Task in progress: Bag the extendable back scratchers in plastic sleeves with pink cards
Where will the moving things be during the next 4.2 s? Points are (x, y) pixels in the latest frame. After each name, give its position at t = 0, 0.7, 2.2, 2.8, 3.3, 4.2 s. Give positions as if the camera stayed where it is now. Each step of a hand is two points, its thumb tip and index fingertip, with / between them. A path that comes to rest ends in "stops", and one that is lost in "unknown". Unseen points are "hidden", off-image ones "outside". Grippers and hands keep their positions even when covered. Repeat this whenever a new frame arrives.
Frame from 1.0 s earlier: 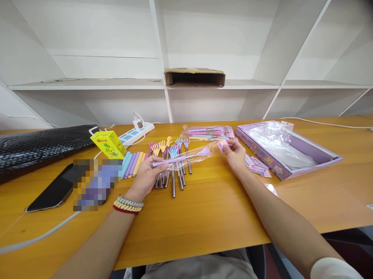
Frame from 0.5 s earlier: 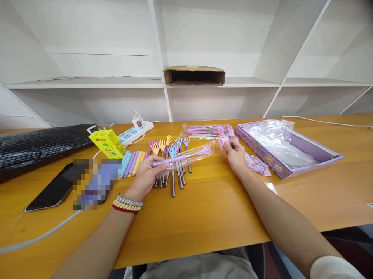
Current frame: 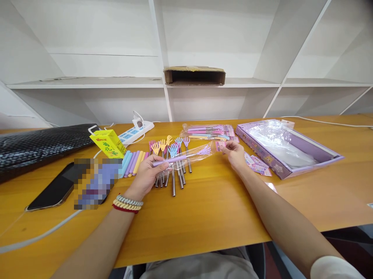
purple back scratcher in clear plastic sleeve: (185, 155) (185, 155) (186, 158) (189, 157) (191, 157) (205, 128)
pink card: (221, 146) (216, 148) (216, 151) (219, 151) (220, 148) (233, 129)
right hand: (220, 147)/(224, 147) (218, 151)/(219, 146) (215, 152)/(215, 150) (217, 150)/(218, 149) (219, 148)/(219, 149) (231, 127)/(231, 132)

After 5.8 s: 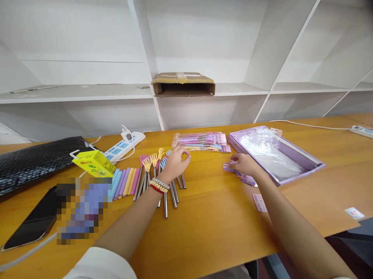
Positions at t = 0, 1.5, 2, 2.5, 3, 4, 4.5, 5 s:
black smartphone: (40, 217) (48, 211) (51, 209) stops
left hand: (188, 156)/(190, 156) (41, 226)/(29, 224) unknown

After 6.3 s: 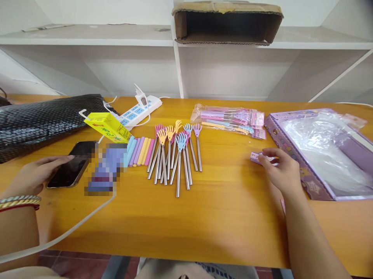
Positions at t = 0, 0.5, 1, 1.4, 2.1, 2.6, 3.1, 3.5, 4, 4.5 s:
right hand: (260, 156)/(262, 153) (259, 157)/(261, 153) (257, 157)/(260, 154) (256, 158)/(259, 155) (255, 158)/(257, 155) stops

